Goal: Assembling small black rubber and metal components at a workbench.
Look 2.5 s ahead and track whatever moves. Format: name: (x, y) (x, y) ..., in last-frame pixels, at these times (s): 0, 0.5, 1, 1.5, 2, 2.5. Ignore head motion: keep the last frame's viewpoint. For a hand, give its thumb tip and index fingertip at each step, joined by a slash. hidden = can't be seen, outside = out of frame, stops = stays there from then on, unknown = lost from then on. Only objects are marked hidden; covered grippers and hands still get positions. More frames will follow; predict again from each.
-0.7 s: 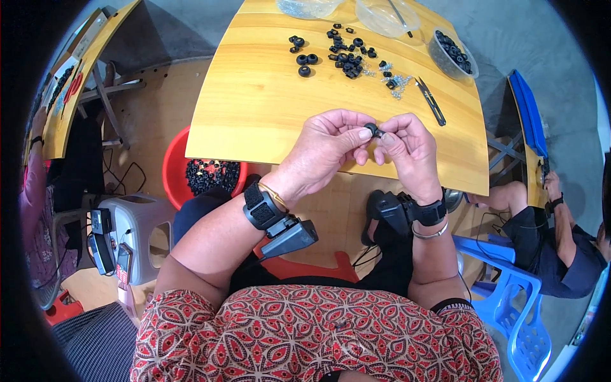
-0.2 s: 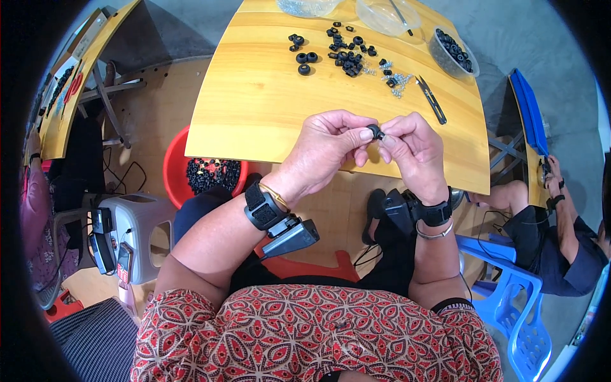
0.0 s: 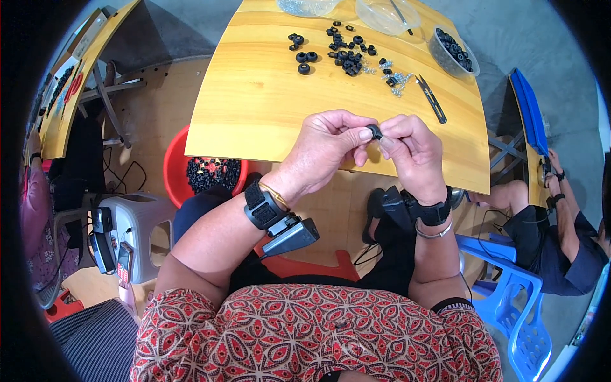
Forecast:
small black rubber ring with insert: (374, 131) (372, 128) (371, 126) (372, 130) (357, 134) (359, 143)
left hand: (367, 132)/(373, 129) (365, 130)/(373, 126) (363, 128)/(374, 119) (366, 131)/(373, 125) (352, 136)/(360, 132) (347, 140)/(360, 138)
right hand: (379, 139)/(386, 136) (379, 134)/(385, 134) (377, 135)/(382, 135) (378, 138)/(381, 140) (361, 146)/(365, 145) (364, 149)/(365, 151)

